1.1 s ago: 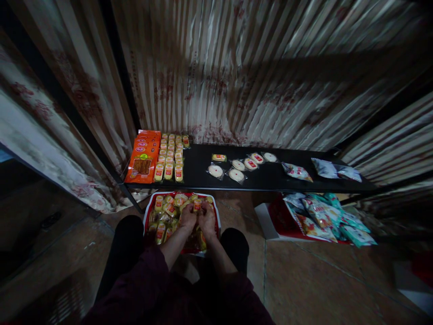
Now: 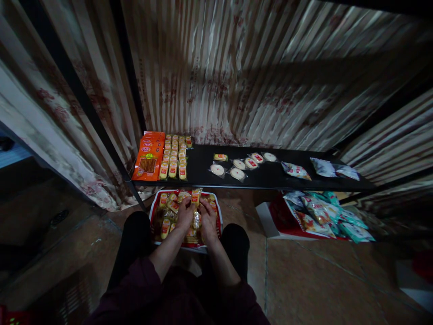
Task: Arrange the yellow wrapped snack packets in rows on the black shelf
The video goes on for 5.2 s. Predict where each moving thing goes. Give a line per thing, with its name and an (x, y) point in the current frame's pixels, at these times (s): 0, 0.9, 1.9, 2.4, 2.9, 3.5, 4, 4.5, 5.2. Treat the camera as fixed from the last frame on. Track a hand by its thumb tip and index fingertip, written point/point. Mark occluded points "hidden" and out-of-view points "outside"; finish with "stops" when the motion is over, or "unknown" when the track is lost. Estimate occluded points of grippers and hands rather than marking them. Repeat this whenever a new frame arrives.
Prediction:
yellow snack packet with red label: (196, 197) (195, 197) (195, 198) (195, 198) (195, 198) (196, 197) (197, 198) (197, 193) (199, 171)
right hand: (201, 206)/(199, 199) (201, 208)/(197, 202) (198, 209)/(195, 202) (196, 208)/(194, 205) (199, 207)/(196, 203) (201, 208)/(198, 202) (198, 206)/(198, 201) (201, 200)/(199, 195) (202, 177)/(201, 174)

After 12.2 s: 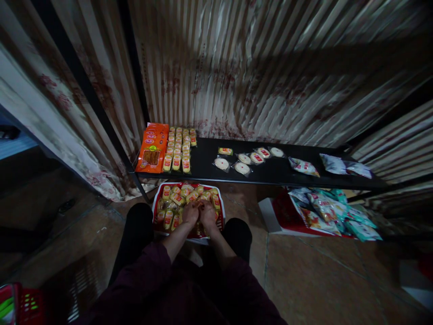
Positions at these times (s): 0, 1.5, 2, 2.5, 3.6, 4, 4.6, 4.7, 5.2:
yellow snack packet with red label: hidden (201, 202) (199, 199) (197, 194) (197, 191) (194, 190) (192, 191) (193, 191) (195, 194)
left hand: (194, 207)/(198, 206) (195, 208)/(200, 204) (194, 205)/(197, 202) (192, 200)/(193, 195) (194, 196)/(193, 194) (193, 196)/(194, 194) (189, 193)/(193, 193) (189, 193)/(193, 193) (195, 197)/(194, 194)

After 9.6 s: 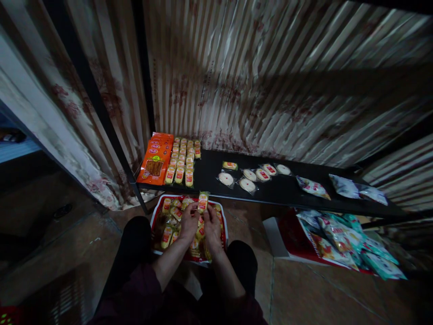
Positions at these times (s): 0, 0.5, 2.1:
yellow snack packet with red label: (202, 203) (205, 189) (205, 162)
left hand: (198, 212)/(200, 205) (201, 199)/(203, 190) (205, 171)/(206, 167)
right hand: (206, 211)/(204, 205) (208, 195)/(206, 190) (207, 168)/(206, 165)

